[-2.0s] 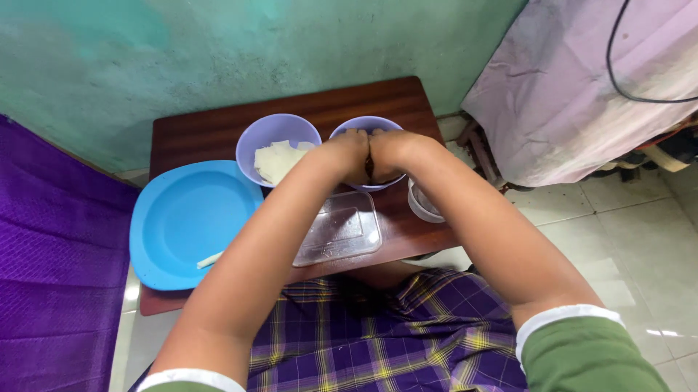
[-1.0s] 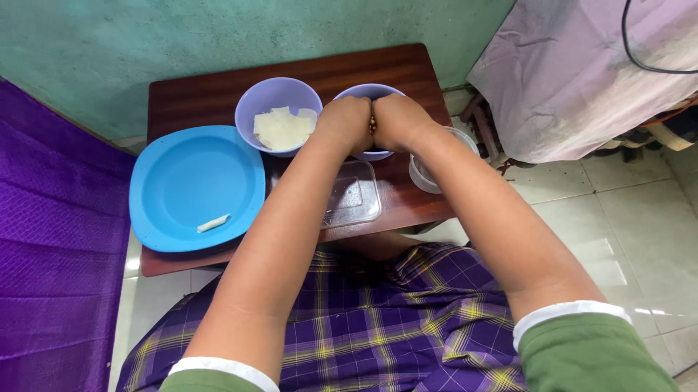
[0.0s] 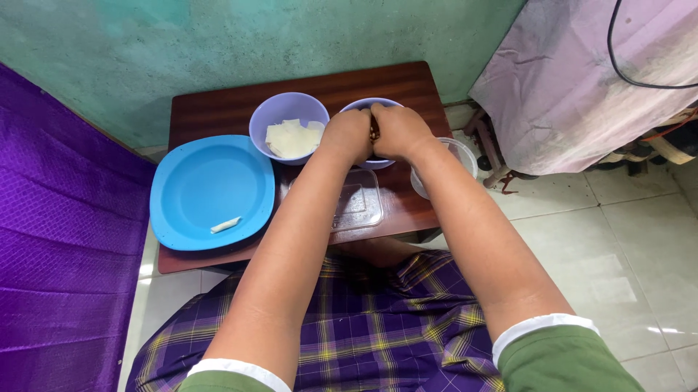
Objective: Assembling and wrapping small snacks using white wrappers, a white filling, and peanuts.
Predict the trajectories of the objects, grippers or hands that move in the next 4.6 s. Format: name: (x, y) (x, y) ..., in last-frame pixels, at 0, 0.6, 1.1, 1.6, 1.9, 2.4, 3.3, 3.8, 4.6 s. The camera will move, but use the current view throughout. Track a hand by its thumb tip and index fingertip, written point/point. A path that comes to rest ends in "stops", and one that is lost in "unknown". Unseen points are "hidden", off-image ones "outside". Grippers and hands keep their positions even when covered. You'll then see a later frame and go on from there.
handful of peanuts: (373, 132) (374, 126) (379, 143) (377, 148) stops
left hand: (367, 143)/(364, 125) (369, 137)/(365, 126) (369, 161)/(368, 145) (363, 151)/(363, 148) (364, 151)/(366, 123) (369, 158)/(370, 127) (364, 153)/(366, 127) (365, 154)/(367, 130) (363, 153)/(366, 143)
right hand: (379, 138)/(375, 123) (382, 131)/(373, 121) (390, 152)/(377, 143) (384, 155)/(374, 145) (375, 157)/(368, 129) (374, 162)/(372, 139) (379, 153)/(373, 135) (379, 152)/(374, 137) (376, 150)/(380, 144)

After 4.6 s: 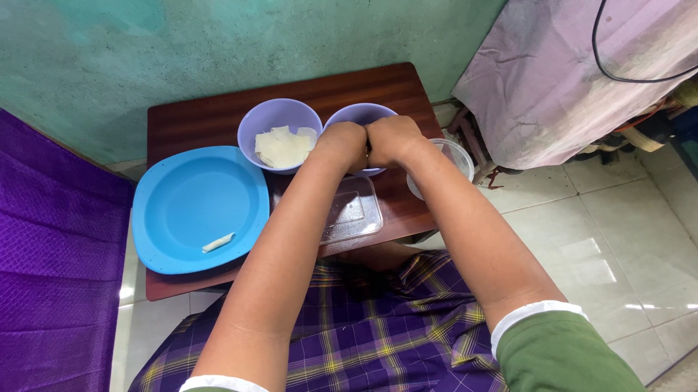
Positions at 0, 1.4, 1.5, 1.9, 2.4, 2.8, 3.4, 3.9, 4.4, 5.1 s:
right hand: (372, 154)/(374, 147) (376, 146)/(375, 144) (374, 147)/(374, 143) (372, 145)/(375, 144) (372, 147)/(374, 145) (373, 146)/(373, 141) (373, 146)/(372, 139) (374, 145)/(371, 137) (375, 146)/(371, 133) (373, 146)/(374, 142)

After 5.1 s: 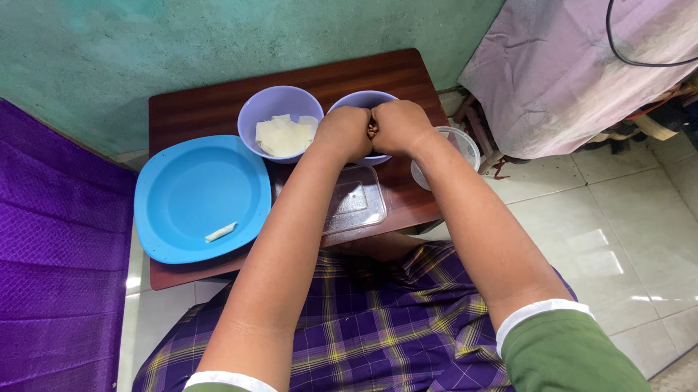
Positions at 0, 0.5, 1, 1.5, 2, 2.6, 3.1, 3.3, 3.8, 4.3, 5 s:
handful of peanuts: (372, 128) (372, 129) (373, 128) (374, 126) (367, 122) (364, 115) (365, 118) (364, 116) (362, 120) (362, 125) (370, 127)
left hand: (369, 139)/(367, 132) (368, 141)/(368, 134) (370, 141)/(368, 130) (373, 138)/(368, 120) (372, 137)/(368, 114) (373, 127)/(367, 109) (370, 129)/(367, 112) (367, 129)/(364, 113) (368, 130)/(365, 113) (362, 135)/(360, 125) (359, 133)/(357, 128)
right hand: (375, 136)/(377, 131) (378, 137)/(377, 134) (377, 135)/(378, 131) (377, 134)/(376, 123) (367, 132)/(371, 114) (363, 127)/(368, 107) (367, 129)/(371, 107) (371, 127)/(370, 106) (368, 129)/(369, 109) (371, 131)/(371, 126) (369, 124)/(367, 125)

